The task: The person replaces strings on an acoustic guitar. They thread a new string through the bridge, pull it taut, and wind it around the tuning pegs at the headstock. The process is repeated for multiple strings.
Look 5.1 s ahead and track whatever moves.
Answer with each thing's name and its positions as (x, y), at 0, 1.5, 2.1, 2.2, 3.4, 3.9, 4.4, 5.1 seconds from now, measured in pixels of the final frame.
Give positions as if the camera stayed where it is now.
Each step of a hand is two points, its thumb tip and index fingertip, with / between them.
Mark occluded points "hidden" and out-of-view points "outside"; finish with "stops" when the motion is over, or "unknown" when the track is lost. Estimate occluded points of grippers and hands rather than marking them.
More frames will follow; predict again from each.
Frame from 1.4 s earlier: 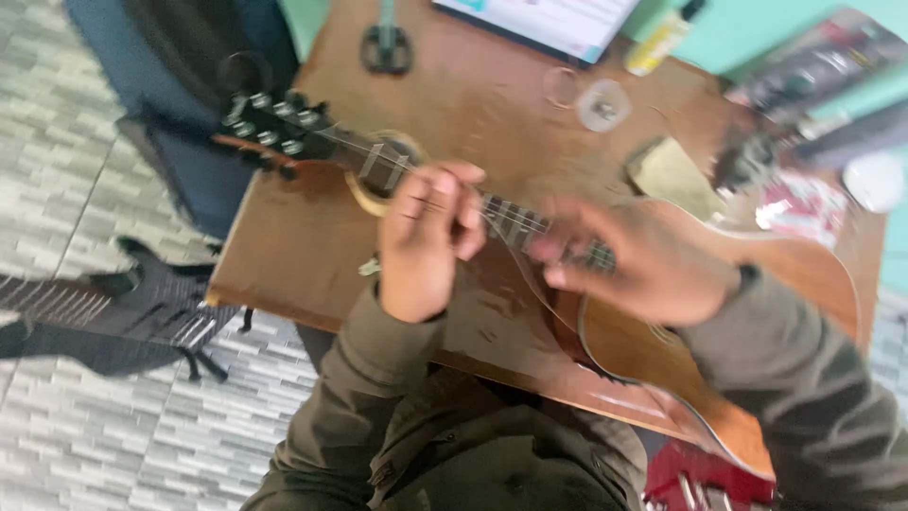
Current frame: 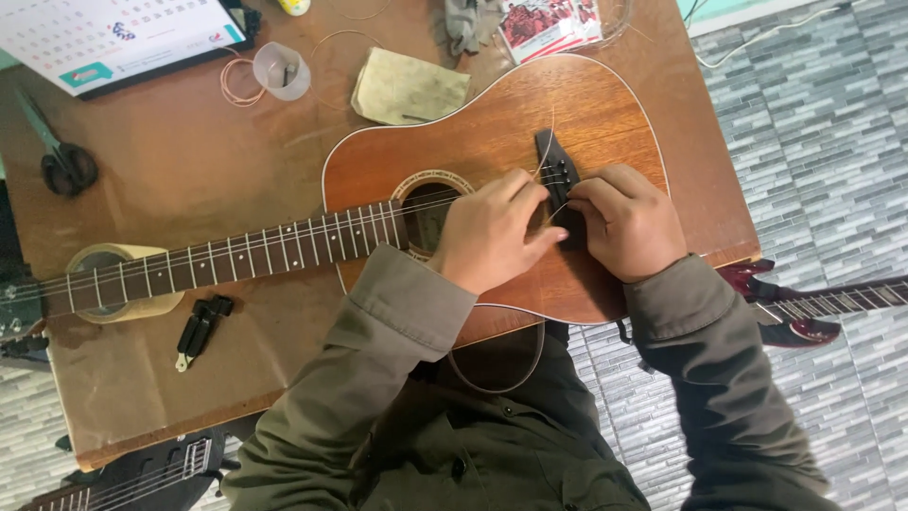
bronze guitar string: (543, 234) (146, 452) (320, 277) (385, 255) (580, 158) (587, 166) stops
black string winder: (200, 328) (195, 334) (448, 232) (513, 242) (669, 201) (673, 205) (670, 200) (675, 210)
left hand: (564, 235)/(543, 198) (80, 439)/(88, 417) (383, 282)/(373, 251) (459, 261)/(459, 238) (576, 191)/(568, 195) (576, 188)/(574, 195) (573, 193)/(580, 194) (572, 184)/(566, 187)
right hand: (576, 192)/(573, 195) (203, 354)/(194, 323) (437, 243)/(448, 225) (486, 256)/(504, 234) (608, 212)/(600, 192) (584, 206)/(595, 198) (579, 206)/(592, 200) (580, 199)/(579, 200)

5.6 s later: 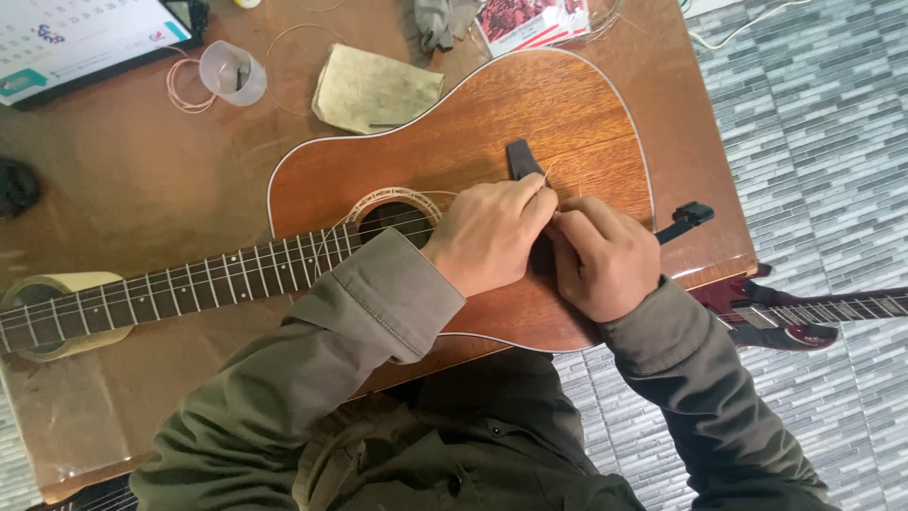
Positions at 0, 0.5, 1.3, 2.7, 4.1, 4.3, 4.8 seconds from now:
bronze guitar string: (549, 176) (551, 187) (557, 183) (542, 181) (470, 259) stops
black string winder: (661, 236) (661, 240) (658, 208) (638, 172) (615, 241) (623, 234) (623, 236)
left hand: (529, 215)/(543, 204) (526, 216)/(547, 205) (542, 195)/(549, 203) (535, 198)/(546, 187) (507, 194)/(504, 195) (496, 192)/(504, 195) (505, 204)/(503, 202)
right hand: (554, 226)/(557, 229) (565, 224)/(552, 227) (554, 217)/(564, 203) (538, 199)/(558, 205) (528, 202)/(533, 196) (528, 202)/(538, 201) (537, 205)/(541, 207)

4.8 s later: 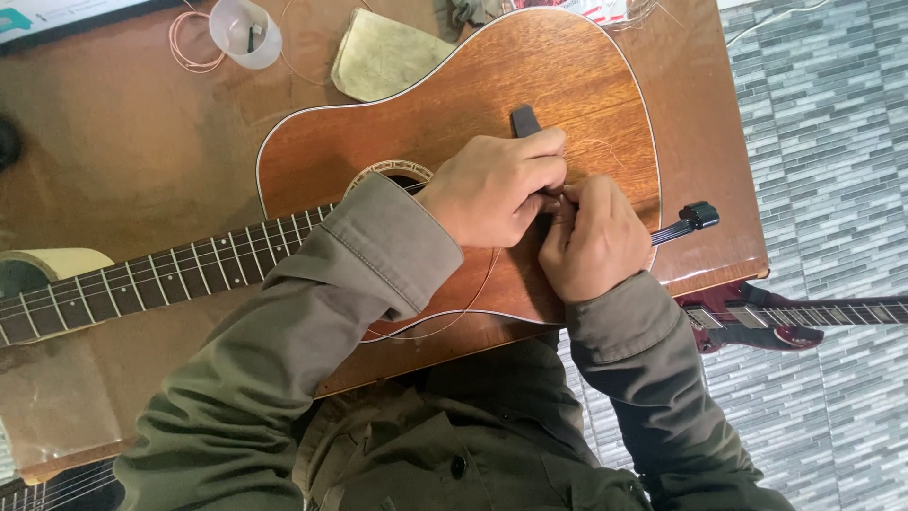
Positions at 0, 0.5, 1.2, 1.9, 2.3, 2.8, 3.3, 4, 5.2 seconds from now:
bronze guitar string: (495, 254) (493, 252) (485, 255) (484, 244) (484, 239) (481, 236) (497, 243) (512, 225) (204, 315)
black string winder: (655, 236) (655, 234) (656, 224) (660, 182) (662, 184) (662, 178) (659, 181) (647, 158) (227, 80)
small black bridge pin: hidden hidden hidden hidden hidden hidden hidden (559, 169) (100, 245)
left hand: (539, 197)/(539, 195) (546, 190)/(539, 190) (532, 186)/(547, 182) (535, 183)/(532, 183) (513, 167)/(528, 167) (539, 177)/(545, 139) (561, 205)/(561, 160) (559, 176)/(554, 166) (83, 260)/(108, 249)
right hand: (567, 199)/(572, 202) (566, 196)/(570, 199) (565, 196)/(573, 194) (554, 186)/(563, 181) (558, 176)/(559, 191) (558, 178)/(547, 187) (563, 186)/(545, 180) (569, 167)/(570, 166) (242, 100)/(236, 80)

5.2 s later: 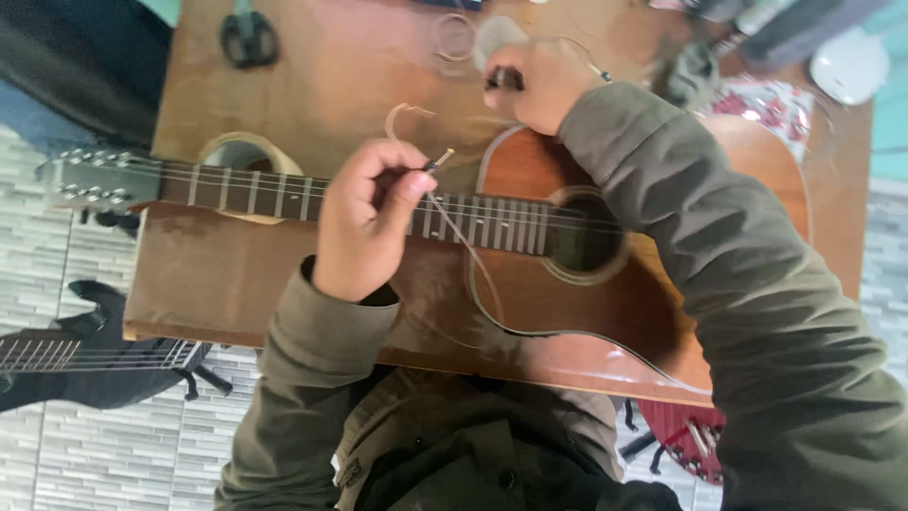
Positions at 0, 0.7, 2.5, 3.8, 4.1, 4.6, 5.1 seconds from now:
bronze guitar string: (471, 253) (494, 241) (499, 203) (396, 185) (432, 234) (463, 288) (392, 297)
black string winder: (508, 80) hidden (563, 125) stops
small black bridge pin: (430, 166) (446, 136) hidden hidden hidden hidden hidden
left hand: (422, 172)/(423, 170) (441, 147)/(437, 133) (275, 228)/(265, 231) (273, 296)/(276, 340) (427, 285)/(436, 290) (430, 331)/(449, 336) (383, 338)/(404, 372)
right hand: (489, 97)/(489, 80) (452, 135)/(453, 126) (776, 20)/(762, 23) (472, 217)/(455, 166) (447, 291)/(466, 297) (543, 202)/(565, 182) (480, 315)/(505, 332)

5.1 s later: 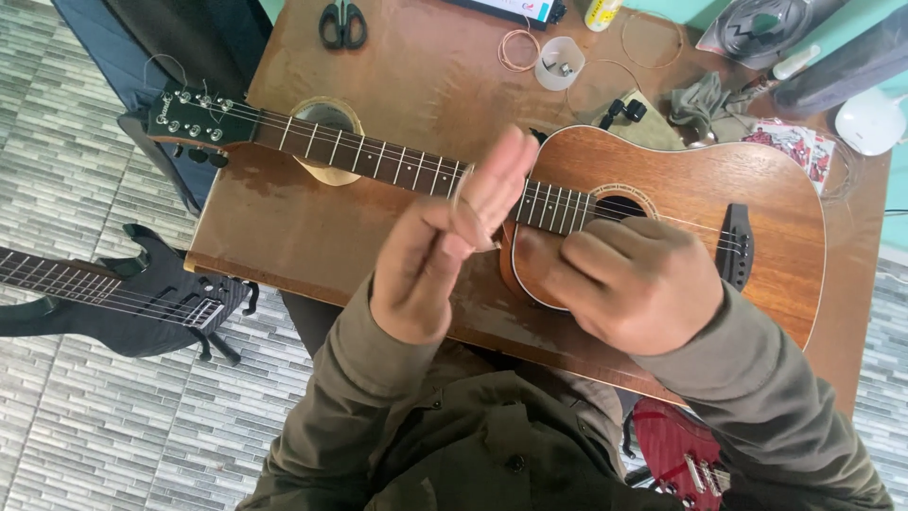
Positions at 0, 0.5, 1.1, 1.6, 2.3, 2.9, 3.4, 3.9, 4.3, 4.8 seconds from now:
bronze guitar string: (471, 206) (577, 254) (506, 233) (504, 264) (494, 243) (567, 281) (585, 278) (568, 278) (572, 266) (570, 260)
left hand: (464, 231)/(486, 249) (552, 268)/(580, 266) (513, 258)/(522, 273) (536, 289)/(571, 322) (499, 264)/(512, 277) (555, 287)/(562, 294) (555, 276)/(559, 294) (548, 253)/(558, 252) (558, 248)/(570, 248) (549, 250)/(548, 257)
right hand: (534, 243)/(553, 258) (627, 269)/(602, 255) (569, 257)/(552, 252) (587, 279)/(603, 307) (570, 268)/(546, 244) (586, 287)/(578, 266) (595, 255)/(580, 261) (599, 241)/(580, 249) (614, 239)/(599, 248) (621, 239)/(612, 247)

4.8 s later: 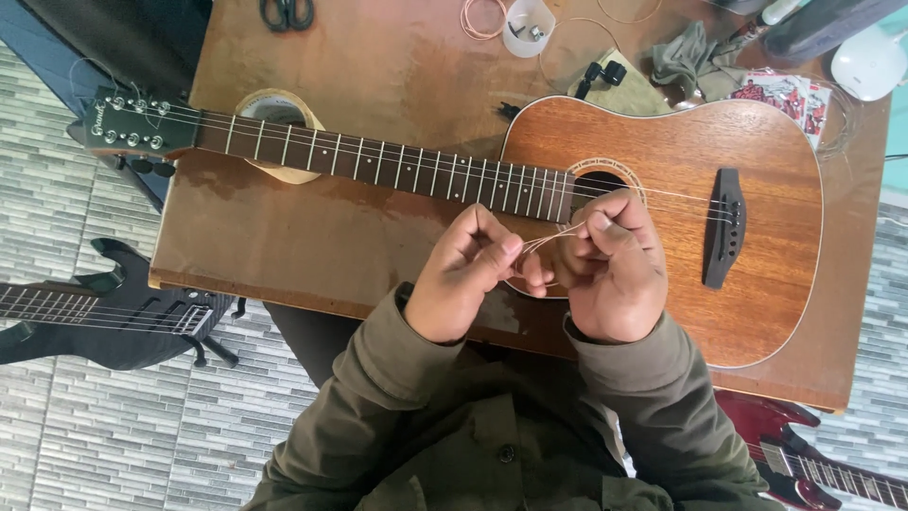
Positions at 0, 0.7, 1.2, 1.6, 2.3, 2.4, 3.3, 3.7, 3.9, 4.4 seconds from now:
bronze guitar string: (542, 251) (531, 246) (538, 251) (529, 256) (508, 235) (515, 234) (530, 240) (518, 245) (507, 278) (501, 282)
left hand: (517, 244)/(518, 250) (513, 224)/(500, 222) (512, 257)/(506, 265) (520, 291)/(486, 279) (482, 230)/(488, 239) (491, 240)/(492, 243) (475, 261)/(477, 270) (493, 277)/(491, 279) (480, 304)/(497, 321) (489, 319)/(470, 289)
right hand: (595, 224)/(587, 233) (574, 243)/(565, 248) (591, 228)/(582, 238) (567, 229)/(561, 239) (558, 223)/(550, 233) (565, 217)/(557, 227) (565, 193)/(556, 198) (560, 218)/(550, 218) (556, 236)/(546, 241) (530, 245)/(515, 244)

